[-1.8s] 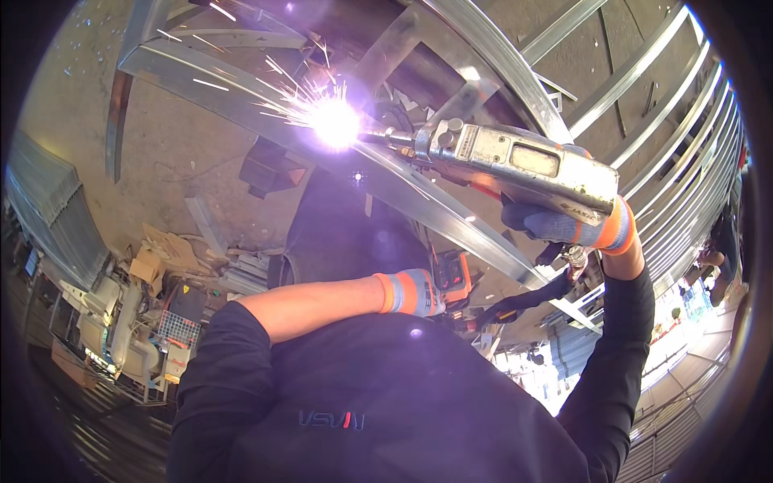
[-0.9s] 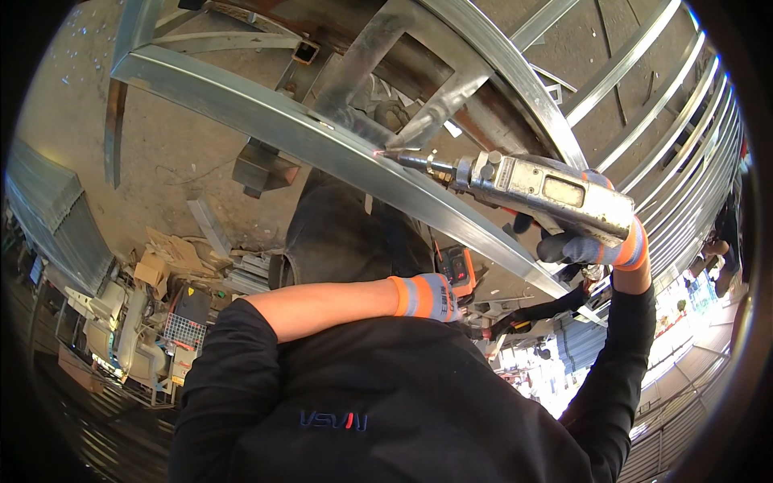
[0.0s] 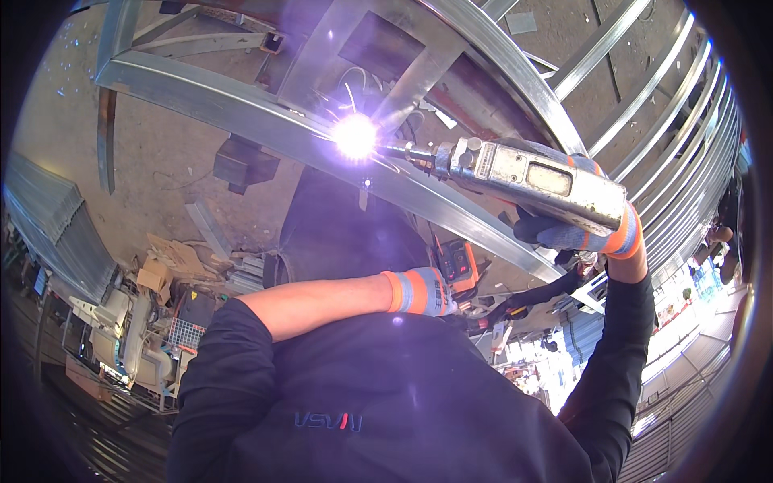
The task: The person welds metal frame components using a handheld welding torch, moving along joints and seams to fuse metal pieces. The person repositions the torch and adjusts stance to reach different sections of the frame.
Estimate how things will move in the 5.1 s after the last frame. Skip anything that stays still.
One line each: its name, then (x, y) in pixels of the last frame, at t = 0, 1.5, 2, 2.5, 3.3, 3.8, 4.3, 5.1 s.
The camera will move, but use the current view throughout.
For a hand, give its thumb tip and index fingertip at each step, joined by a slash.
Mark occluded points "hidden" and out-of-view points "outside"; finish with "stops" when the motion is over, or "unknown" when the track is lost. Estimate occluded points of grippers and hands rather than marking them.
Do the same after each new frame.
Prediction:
silver handheld welding torch: (519, 175) (419, 156) (395, 144) (390, 143) (398, 149) (444, 182) (440, 185) (446, 186)
black-wrapped torch cable: (517, 303) (443, 288) (434, 294) (425, 295) (426, 293) (434, 298) stops
left hand: (435, 306)/(436, 303) (415, 290)/(427, 270) (404, 298)/(413, 278) (397, 298)/(409, 279) (398, 298)/(410, 278) (404, 301)/(416, 281) (404, 296)/(413, 276) (403, 295)/(412, 275)
right hand: (536, 264)/(505, 168) (445, 220)/(451, 141) (409, 200)/(423, 115) (410, 199)/(420, 107) (419, 199)/(429, 112) (419, 239)/(465, 161) (424, 231)/(467, 158) (430, 225)/(472, 153)

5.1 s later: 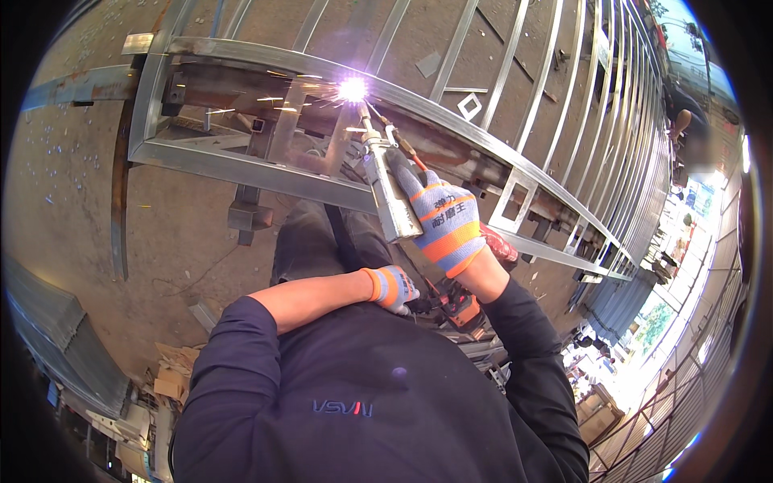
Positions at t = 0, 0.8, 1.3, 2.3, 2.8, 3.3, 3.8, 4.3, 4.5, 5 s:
silver handheld welding torch: (388, 184) (409, 210) (515, 229) (513, 218) (512, 218) (516, 222) (523, 229) stops
black-wrapped torch cable: (429, 302) (435, 306) (509, 321) (511, 302) (509, 301) (509, 301) (511, 304) stops
left hand: (404, 312)/(407, 295) (416, 314)/(418, 297) (493, 330)/(497, 311) (497, 312)/(496, 296) stops
right hand: (389, 218)/(394, 154) (435, 230)/(423, 196) (520, 250)/(523, 222) (517, 235)/(522, 207) (519, 235)/(521, 207) (519, 238)/(526, 209) (530, 246)/(531, 221) (531, 245)/(535, 219) stops

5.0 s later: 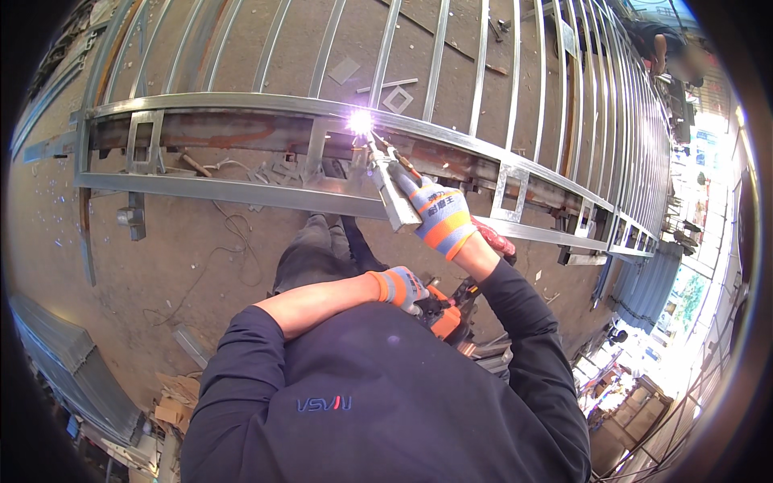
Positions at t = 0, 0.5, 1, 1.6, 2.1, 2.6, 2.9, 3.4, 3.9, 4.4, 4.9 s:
silver handheld welding torch: (390, 190) (393, 191) (407, 198) (380, 160) (382, 160) (384, 159) (386, 160) (404, 157) (418, 166) stops
black-wrapped torch cable: (438, 305) (438, 305) (441, 306) (483, 299) (484, 298) (483, 294) (484, 294) (489, 289) (512, 294) (514, 286) (518, 286)
left hand: (415, 314)/(419, 296) (415, 314)/(418, 296) (418, 313)/(421, 296) (425, 309)/(429, 302) (428, 311)/(429, 300) (431, 314)/(431, 297) (431, 316)/(436, 298) (438, 311)/(444, 294) (460, 309)/(468, 295) (468, 304)/(476, 287) (467, 301)/(479, 286)
right hand: (410, 211)/(394, 169) (411, 212)/(398, 171) (428, 224)/(410, 176) (399, 188)/(373, 165) (400, 186)/(377, 170) (402, 186)/(375, 166) (405, 187)/(381, 167) (425, 185)/(396, 164) (442, 191)/(416, 173) (439, 186)/(410, 168) (443, 184)/(413, 168)

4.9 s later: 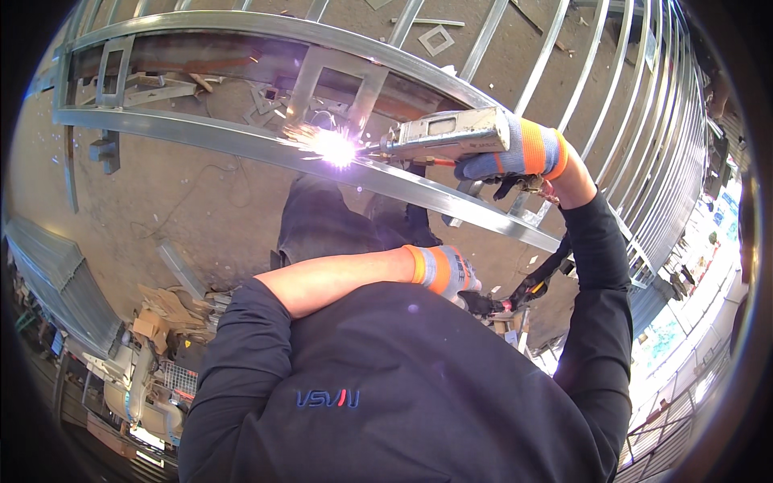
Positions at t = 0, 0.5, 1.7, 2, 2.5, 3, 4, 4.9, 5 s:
silver handheld welding torch: (447, 135) (451, 138) (569, 216) (565, 219) (567, 213) (569, 215) (576, 222) (577, 215) (577, 215)
black-wrapped torch cable: (513, 302) (512, 300) (569, 339) (575, 334) (576, 322) (576, 317) (584, 325) (582, 314) (583, 315)
left hand: (454, 301)/(472, 286) (458, 305)/(469, 286) (539, 350)/(535, 331) (543, 343)/(542, 327) (542, 330)/(546, 314) (543, 326)/(544, 312) (556, 333)/(555, 319) (559, 324)/(557, 307) (560, 324)/(558, 307)
right hand: (467, 173)/(434, 140) (469, 177)/(437, 140) (577, 245)/(567, 229) (575, 246)/(561, 223) (575, 242)/(563, 216) (577, 241)/(567, 216) (585, 247)/(575, 228) (585, 240)/(571, 217) (585, 242)/(571, 218)

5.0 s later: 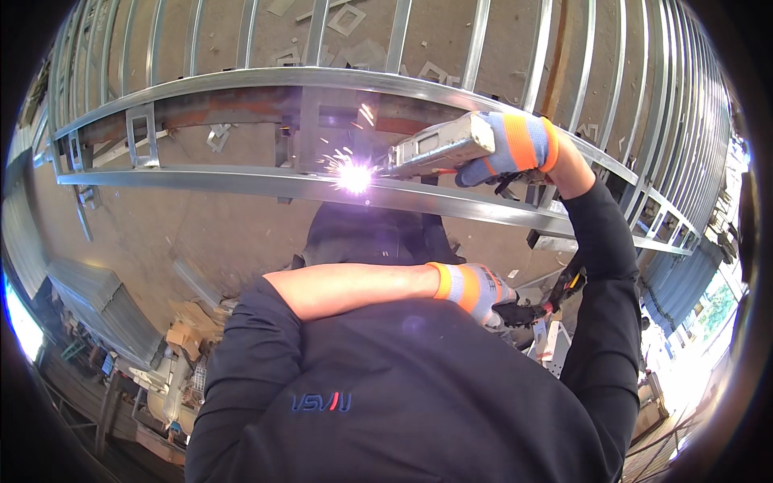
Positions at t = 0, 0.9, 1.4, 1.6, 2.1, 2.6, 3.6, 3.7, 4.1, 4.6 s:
silver handheld welding torch: (437, 145) (459, 171) (405, 169) (405, 167) (404, 165) (410, 167) (364, 156) stops
black-wrapped torch cable: (543, 310) (525, 293) (491, 277) (486, 282) (475, 289) (478, 290) (468, 278) stops
left hand: (493, 325)/(501, 298) (476, 307)/(487, 287) (455, 287)/(465, 268) (447, 291)/(457, 273) (435, 293)/(446, 278) (436, 294)/(449, 278) (428, 285)/(437, 268) (428, 286)/(437, 269) (432, 288)/(434, 271) (434, 287)/(433, 270)
right hand: (464, 185)/(434, 153) (486, 198)/(452, 139) (432, 191)/(412, 144) (430, 191)/(411, 144) (419, 194)/(411, 145) (426, 197)/(417, 148) (384, 184)/(370, 140) (386, 184)/(370, 138) (382, 189)/(364, 136) (380, 189)/(364, 138)

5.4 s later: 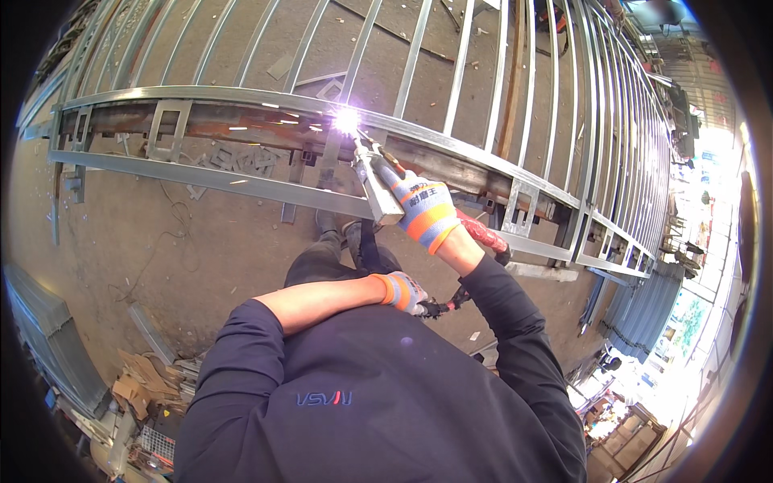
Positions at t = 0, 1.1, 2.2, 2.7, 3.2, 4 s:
silver handheld welding torch: (376, 182) (528, 229) (525, 229) (527, 229) (531, 230) (538, 237)
black-wrapped torch cable: (448, 307) (541, 324) (539, 319) (537, 319) (537, 318) (546, 316)
left hand: (423, 313)/(417, 302) (523, 335)/(522, 324) (521, 329)/(522, 317) (519, 329)/(520, 315) (520, 327)/(519, 316) (527, 323)/(525, 314)
right hand: (392, 208)/(381, 165) (538, 246)/(533, 219) (532, 243)/(530, 216) (533, 244)/(532, 218) (538, 244)/(537, 223) (548, 246)/(543, 227)

